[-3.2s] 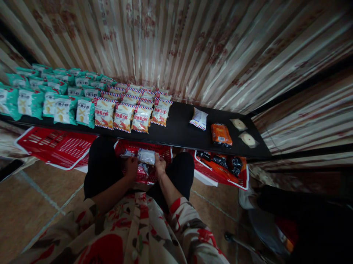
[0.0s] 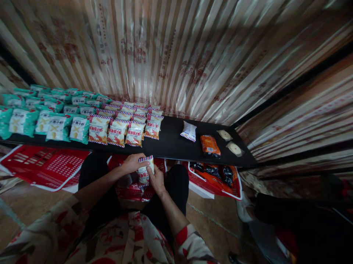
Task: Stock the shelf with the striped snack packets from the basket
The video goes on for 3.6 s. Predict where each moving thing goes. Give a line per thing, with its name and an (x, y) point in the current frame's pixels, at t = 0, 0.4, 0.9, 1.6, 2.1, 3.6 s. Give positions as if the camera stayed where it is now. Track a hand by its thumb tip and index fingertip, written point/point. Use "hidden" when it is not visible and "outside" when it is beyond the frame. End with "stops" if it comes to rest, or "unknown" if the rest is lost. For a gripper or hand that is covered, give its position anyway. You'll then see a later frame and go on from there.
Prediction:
striped snack packet: (145, 169) (148, 165) (151, 162) (154, 158) (156, 151) (159, 135)
left hand: (148, 163)/(146, 162) (149, 158)/(147, 156) (150, 154)/(148, 152) (152, 156)/(150, 153) (153, 155)/(152, 150) (152, 149)/(151, 139)
right hand: (148, 168)/(147, 167) (152, 162)/(150, 162) (157, 158)/(153, 158) (159, 154)/(155, 154) (162, 148)/(157, 149) (161, 137)/(161, 138)

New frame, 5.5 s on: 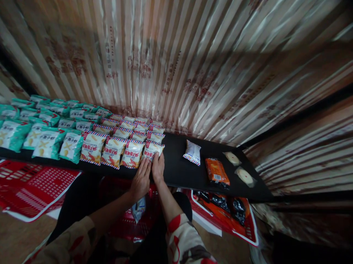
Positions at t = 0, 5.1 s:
striped snack packet: (153, 152) (151, 159)
left hand: (146, 177)/(152, 163) (148, 205)/(146, 205)
right hand: (158, 154)/(159, 149) (157, 195)/(154, 198)

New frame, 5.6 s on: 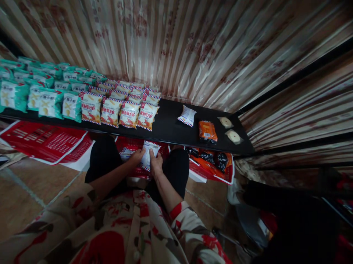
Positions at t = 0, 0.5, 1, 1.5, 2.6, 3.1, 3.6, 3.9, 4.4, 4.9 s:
striped snack packet: (149, 155) (149, 155) (155, 150) (156, 150) (160, 148) (159, 152) (152, 158) (146, 159) (143, 155) (157, 148)
left hand: (146, 148)/(146, 153) (141, 147)/(141, 151) (147, 141)/(146, 145) (149, 139)/(150, 144) (159, 163)/(163, 148) (156, 162)/(160, 151) (154, 159)/(157, 153) (154, 156)/(155, 153) (153, 151)/(145, 156) (156, 139)/(156, 141)
right hand: (152, 149)/(152, 150) (154, 148)/(152, 150) (159, 145)/(157, 145) (163, 143)/(159, 146) (165, 143)/(163, 145) (163, 145)/(164, 146) (158, 149)/(154, 146) (154, 150)/(149, 148) (145, 161)/(145, 154) (159, 148)/(158, 147)

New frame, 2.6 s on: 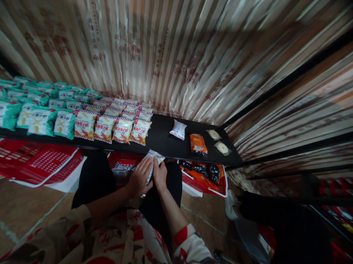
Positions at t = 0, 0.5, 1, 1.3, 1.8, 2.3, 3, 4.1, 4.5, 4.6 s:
striped snack packet: (153, 163) (152, 167) (145, 173) (139, 175) (136, 171) (149, 163) (163, 144) (163, 126) (163, 121) (164, 120)
left hand: (152, 179)/(155, 163) (149, 178)/(152, 166) (146, 175)/(149, 168) (146, 171)/(148, 169) (145, 167)/(138, 172) (148, 155)/(148, 156) (162, 146)/(159, 144) (159, 127)/(157, 126) (159, 125)/(157, 123) (159, 124)/(157, 122)
right hand: (157, 157)/(155, 160) (156, 160)/(157, 161) (150, 164)/(147, 161) (147, 165)/(141, 164) (137, 177)/(138, 170) (151, 163)/(150, 162) (166, 142)/(163, 146) (165, 127)/(165, 127) (165, 122)/(165, 123) (165, 121)/(166, 122)

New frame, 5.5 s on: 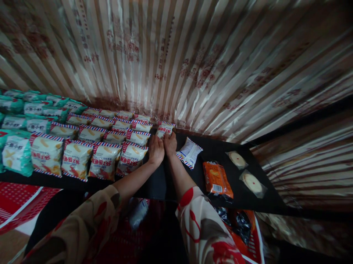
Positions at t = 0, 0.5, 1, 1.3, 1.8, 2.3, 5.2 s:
striped snack packet: (165, 131) (162, 127) (160, 126) (161, 127) (160, 127) (157, 129) (157, 129)
right hand: (168, 133)/(169, 132) (165, 129)/(166, 128) (162, 129)/(165, 126) (162, 133)/(167, 128) (160, 134)/(164, 128) (161, 142)/(164, 136) unknown

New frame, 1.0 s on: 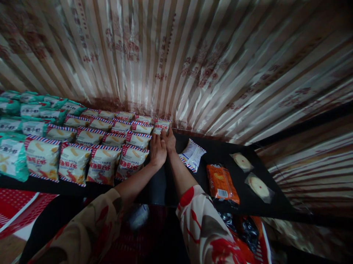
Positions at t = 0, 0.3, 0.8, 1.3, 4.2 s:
left hand: (162, 141)/(161, 135) (162, 141)/(160, 135) (161, 141)/(159, 135) (161, 149)/(163, 143) unknown
right hand: (164, 130)/(166, 128) (163, 135)/(168, 130) (162, 136)/(166, 130) (163, 144)/(165, 137) unknown

